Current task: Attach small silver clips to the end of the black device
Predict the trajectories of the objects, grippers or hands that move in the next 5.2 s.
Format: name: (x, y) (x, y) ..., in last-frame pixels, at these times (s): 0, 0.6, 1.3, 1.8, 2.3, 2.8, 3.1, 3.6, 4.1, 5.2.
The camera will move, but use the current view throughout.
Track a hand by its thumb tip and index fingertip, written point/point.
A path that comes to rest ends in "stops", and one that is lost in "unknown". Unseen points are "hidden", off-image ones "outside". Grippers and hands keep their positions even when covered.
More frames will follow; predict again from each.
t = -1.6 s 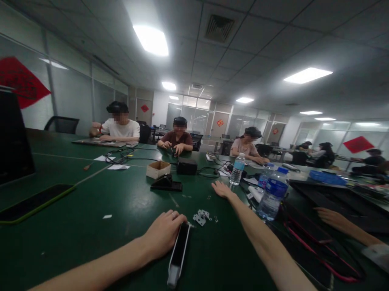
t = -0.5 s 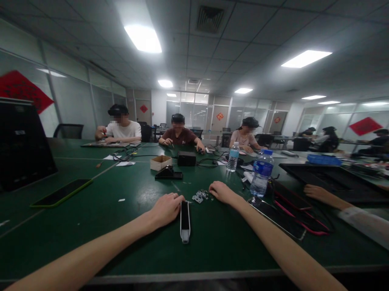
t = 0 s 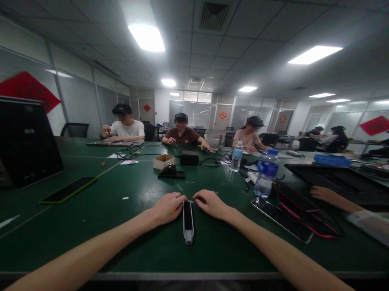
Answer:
right hand: (197, 201)/(194, 201) (196, 205)/(192, 204) (202, 197)/(199, 192) (218, 191)/(215, 193) (213, 191)/(209, 189) (199, 202)/(195, 200) (198, 202)/(194, 201) (198, 205)/(195, 202) (195, 205)/(192, 202) (218, 193)/(215, 193)

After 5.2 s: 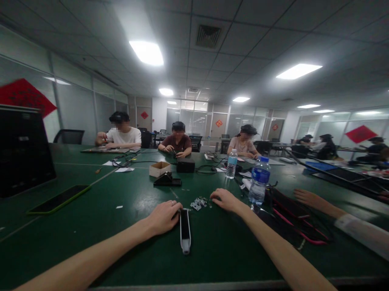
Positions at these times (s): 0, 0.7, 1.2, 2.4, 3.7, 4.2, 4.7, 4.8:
right hand: (214, 200)/(211, 200) (206, 196)/(205, 199) (186, 207)/(185, 212) (192, 214)/(193, 213) (190, 214)/(190, 212) stops

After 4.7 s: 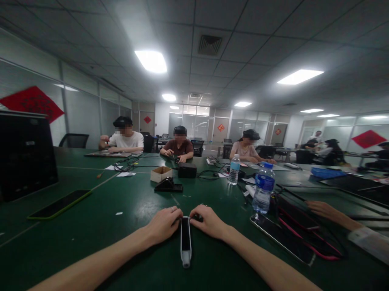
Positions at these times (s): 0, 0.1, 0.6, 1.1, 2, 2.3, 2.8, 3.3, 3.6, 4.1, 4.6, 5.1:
right hand: (190, 221)/(190, 219) (189, 221)/(189, 219) (210, 205)/(206, 203) (209, 206)/(205, 206) (196, 216)/(194, 216) (195, 219)/(194, 219) (195, 221)/(192, 219) (192, 222)/(190, 219) (192, 222)/(190, 219) (202, 207)/(199, 203) (211, 207)/(208, 208) (212, 206)/(212, 208)

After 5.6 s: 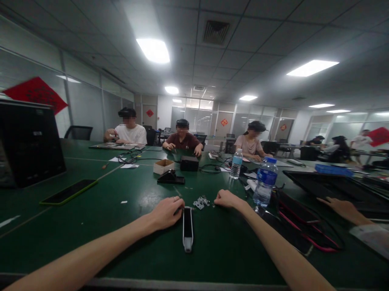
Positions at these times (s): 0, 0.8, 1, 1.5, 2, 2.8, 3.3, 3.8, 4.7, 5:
right hand: (217, 202)/(218, 205) (222, 200)/(217, 198) (223, 200)/(221, 201) (222, 202)/(220, 204) (217, 197)/(219, 200) (197, 210)/(196, 210) (196, 214)/(198, 212) (196, 212)/(194, 210) stops

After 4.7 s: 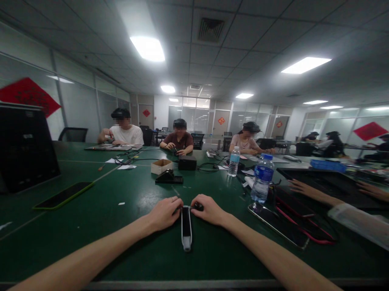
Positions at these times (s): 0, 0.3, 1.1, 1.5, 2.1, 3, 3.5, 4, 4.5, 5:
right hand: (192, 211)/(192, 209) (193, 211)/(193, 209) (208, 199)/(207, 199) (209, 197)/(209, 198) (198, 208)/(197, 208) (214, 196)/(214, 198) (213, 200)/(211, 200) (213, 203)/(212, 204) (213, 200)/(211, 202) (209, 196)/(204, 195)

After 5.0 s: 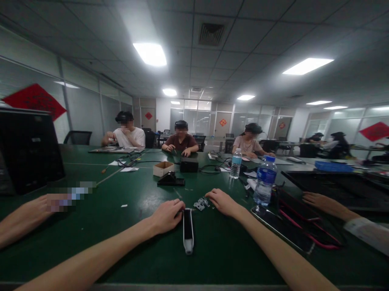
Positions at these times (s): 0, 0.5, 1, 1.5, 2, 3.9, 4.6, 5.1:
right hand: (211, 198)/(206, 197) (208, 198)/(207, 201) (210, 195)/(206, 192) (189, 208)/(190, 206) (202, 206)/(200, 206) (196, 215)/(198, 217) (204, 201)/(198, 200) (208, 199)/(200, 197)

